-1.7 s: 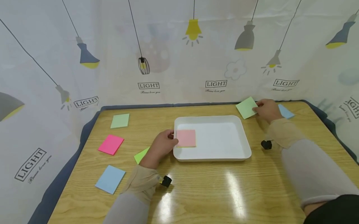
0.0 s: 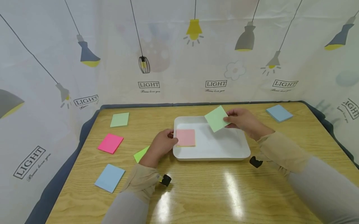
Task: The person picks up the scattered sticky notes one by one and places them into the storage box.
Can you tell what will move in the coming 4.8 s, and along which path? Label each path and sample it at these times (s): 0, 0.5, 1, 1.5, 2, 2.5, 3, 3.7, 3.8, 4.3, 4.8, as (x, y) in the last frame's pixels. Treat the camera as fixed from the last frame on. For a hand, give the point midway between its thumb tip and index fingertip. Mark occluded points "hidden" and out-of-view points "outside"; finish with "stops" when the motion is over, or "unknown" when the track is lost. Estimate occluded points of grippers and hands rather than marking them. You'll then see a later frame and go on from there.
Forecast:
pale green sticky note pad: (218, 119) (201, 129) (188, 133) (186, 134) (185, 136) stops
right hand: (221, 118) (205, 128) (193, 131) (190, 133) (192, 133) (195, 134) (200, 130) (216, 116) (220, 113) (246, 99) (270, 97)

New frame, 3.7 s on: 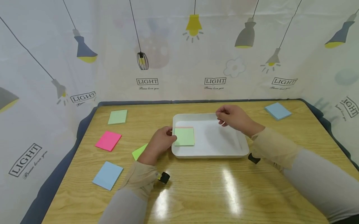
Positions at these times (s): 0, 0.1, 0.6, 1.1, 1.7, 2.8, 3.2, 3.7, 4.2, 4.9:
light blue sticky note pad: (278, 111) (278, 111) (278, 111) (278, 111) (277, 112) (276, 111) (276, 110) (278, 111) (279, 113) (262, 105)
right hand: (215, 114) (219, 111) (245, 97) (269, 95) (274, 103) (271, 110) (272, 107) (276, 107) (278, 106) (261, 100)

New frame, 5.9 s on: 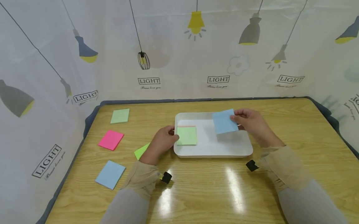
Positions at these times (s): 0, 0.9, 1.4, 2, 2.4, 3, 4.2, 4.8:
light blue sticky note pad: (225, 121) (210, 133) (207, 134) stops
right hand: (229, 116) (216, 126) (214, 127) (213, 128) (213, 129) (215, 126) (246, 116) (243, 125)

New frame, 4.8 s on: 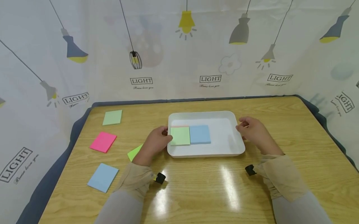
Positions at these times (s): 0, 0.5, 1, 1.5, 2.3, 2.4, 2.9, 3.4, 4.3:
neon green sticky note pad: (136, 154) (136, 154) (136, 154) (136, 154) (136, 154) (136, 154) (136, 154) (144, 154) (143, 157)
left hand: (172, 131) (172, 131) (172, 131) (171, 130) (159, 127) (156, 129) (149, 142) (147, 150) (145, 151)

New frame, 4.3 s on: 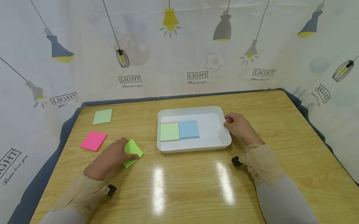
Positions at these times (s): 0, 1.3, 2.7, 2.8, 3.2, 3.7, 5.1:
neon green sticky note pad: (132, 153) (143, 125) (190, 126) stops
left hand: (136, 148) (140, 120) (183, 123) (182, 124) (182, 125) (180, 122) (120, 133)

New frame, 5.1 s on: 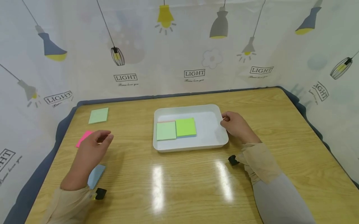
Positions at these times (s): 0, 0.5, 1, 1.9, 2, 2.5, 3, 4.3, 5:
light blue sticky note pad: (94, 176) (94, 176) (91, 175) (90, 174) (90, 175) (90, 173) (93, 164) (177, 122) (201, 122)
left hand: (116, 133) (101, 148) (98, 164) (96, 166) (96, 167) (93, 159) (95, 150) (170, 116) (194, 117)

